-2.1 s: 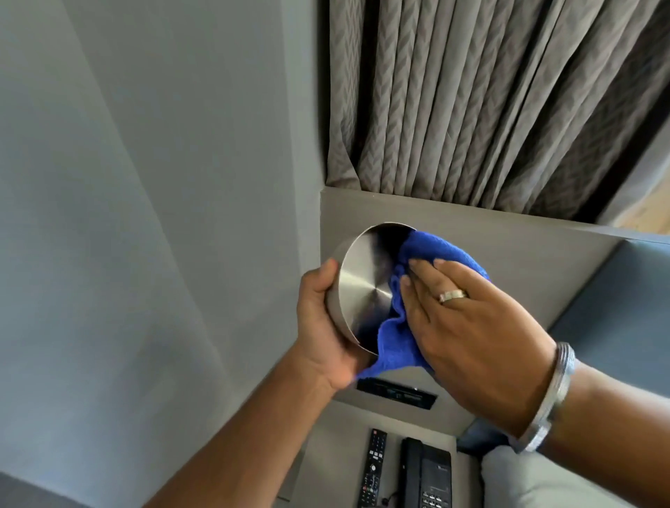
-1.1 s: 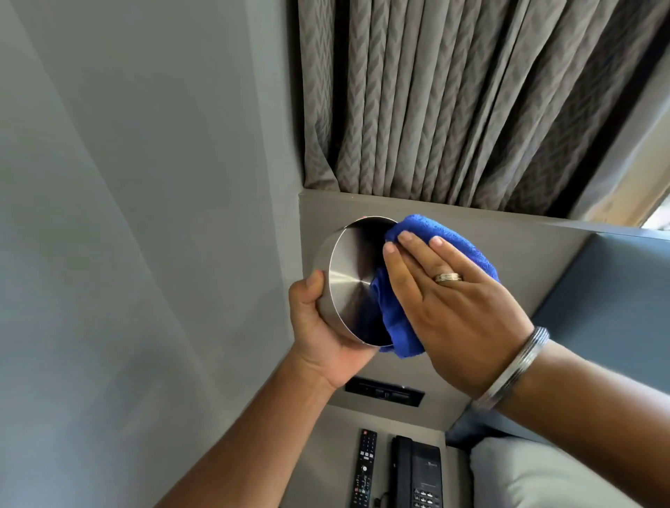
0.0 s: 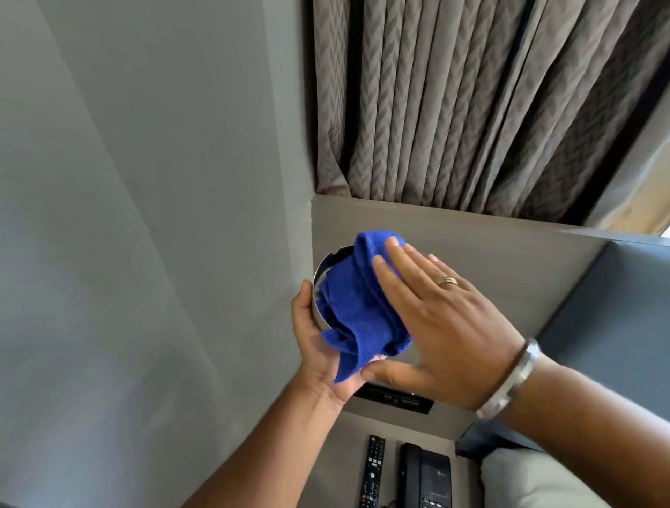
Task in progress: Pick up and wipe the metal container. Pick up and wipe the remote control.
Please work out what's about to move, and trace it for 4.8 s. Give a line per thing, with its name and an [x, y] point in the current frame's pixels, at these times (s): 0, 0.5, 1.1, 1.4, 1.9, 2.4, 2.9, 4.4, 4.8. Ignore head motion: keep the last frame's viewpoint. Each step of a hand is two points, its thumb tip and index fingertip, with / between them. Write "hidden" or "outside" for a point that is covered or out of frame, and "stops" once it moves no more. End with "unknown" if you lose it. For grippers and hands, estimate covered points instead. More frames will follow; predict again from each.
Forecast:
blue cloth: [363, 304] [348, 313] [374, 300] [373, 312] [400, 350] [408, 455] [406, 472] [317, 306] [390, 408]
round metal container: [354, 295] [367, 297] [376, 298] [387, 301] [349, 363] [338, 479] [329, 489] [334, 467] [334, 467]
black remote control: [373, 473] [373, 473] [373, 473] [373, 473] [373, 473] [373, 473] [373, 473] [336, 358] [306, 316]
left hand: [324, 282]/[376, 271] [326, 285]/[375, 286] [347, 277]/[394, 268] [362, 284]/[404, 286] [330, 343]/[350, 342] [329, 446]/[331, 458] [323, 457]/[318, 470] [309, 290]/[346, 295] [264, 254]/[307, 262]
right hand: [366, 362]/[379, 267] [351, 357]/[327, 318] [401, 314]/[379, 293] [364, 305]/[367, 313] [404, 357]/[402, 358] [409, 460]/[410, 458] [407, 474]/[410, 474] [330, 331]/[313, 309] [405, 404]/[390, 398]

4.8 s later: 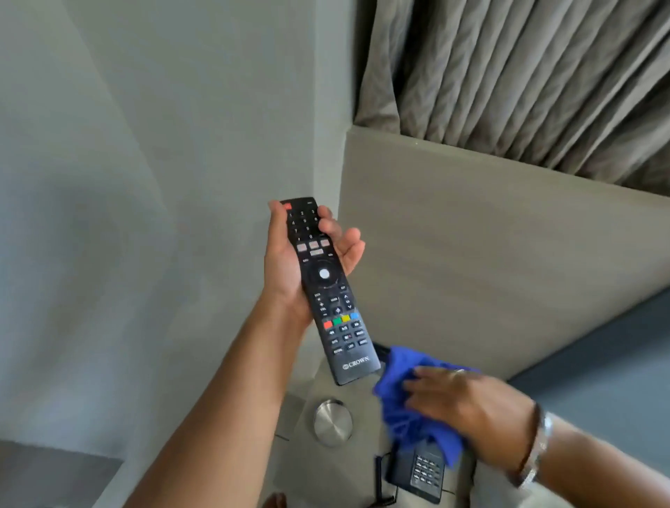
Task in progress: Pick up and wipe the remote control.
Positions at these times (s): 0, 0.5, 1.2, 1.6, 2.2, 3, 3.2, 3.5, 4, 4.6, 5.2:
blue cloth: [417, 403] [390, 250] [403, 257] [415, 324] [386, 312] [411, 336] [403, 333] [413, 335] [419, 356] [433, 334] [421, 351]
black remote control: [329, 288] [392, 275] [385, 258] [381, 274] [379, 261] [377, 258] [386, 262] [390, 269] [376, 269] [377, 282] [367, 280]
left hand: [281, 199]/[335, 216] [338, 167]/[400, 188] [324, 142]/[388, 169] [321, 164]/[385, 187] [323, 152]/[392, 179] [313, 145]/[378, 173] [319, 144]/[385, 173] [311, 148]/[385, 173] [309, 141]/[382, 166] [316, 150]/[388, 177] [303, 153]/[371, 182]
right hand: [436, 402]/[417, 391] [399, 293]/[366, 253] [421, 291]/[387, 232] [422, 353]/[384, 291] [405, 348]/[364, 305] [432, 366]/[393, 342] [418, 366]/[380, 327] [428, 378]/[387, 331] [431, 393]/[383, 345] [432, 369]/[402, 297] [445, 371]/[399, 323]

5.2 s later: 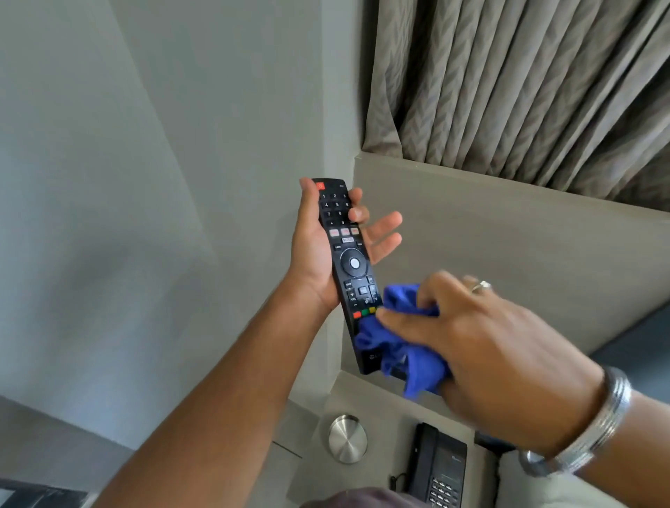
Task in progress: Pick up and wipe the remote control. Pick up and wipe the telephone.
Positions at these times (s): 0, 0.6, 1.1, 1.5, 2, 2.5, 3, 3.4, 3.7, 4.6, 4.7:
blue cloth: [406, 337] [401, 359] [387, 283] [393, 478] outside [453, 464] [456, 439] outside [473, 488] [454, 491] [451, 489]
black remote control: [356, 272] [361, 269] [386, 298] [388, 376] [393, 428] [404, 434] stops
left hand: [312, 176]/[369, 199] [314, 173]/[375, 193] [350, 209]/[407, 226] [365, 321]/[399, 342] [392, 396]/[397, 412] [410, 412]/[409, 402] [435, 422]/[430, 428] stops
right hand: [427, 355]/[388, 314] [411, 382]/[376, 339] [396, 314]/[369, 274] outside/[387, 492] outside/[454, 493] [445, 477]/[457, 452] [449, 446]/[452, 427] outside [470, 493]/[483, 474] outside/[439, 490] outside/[435, 488]

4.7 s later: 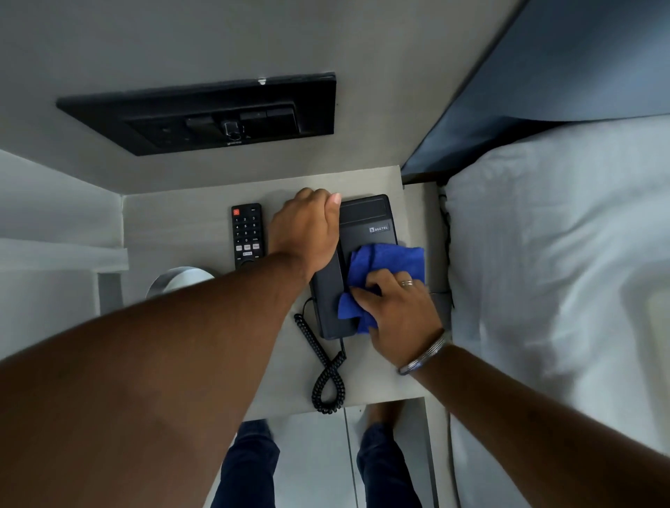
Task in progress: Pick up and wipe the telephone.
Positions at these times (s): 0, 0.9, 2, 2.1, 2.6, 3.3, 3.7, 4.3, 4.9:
blue cloth: [382, 281] [385, 289] [432, 313] [412, 321] [446, 322] [427, 341] [419, 316] [383, 224] [376, 241]
left hand: [330, 193]/[324, 212] [334, 194]/[325, 211] [336, 197]/[325, 209] [336, 196]/[325, 209] [335, 196]/[325, 211] [332, 197]/[324, 208] [330, 198]/[324, 211] [327, 194]/[322, 212] [327, 197]/[334, 201]
right hand: [376, 326]/[358, 293] [380, 326]/[363, 303] [432, 349]/[424, 311] [406, 357]/[396, 319] [432, 352]/[432, 310] [409, 376]/[416, 325] [413, 341]/[423, 301] [372, 265]/[357, 233] [358, 262]/[353, 223]

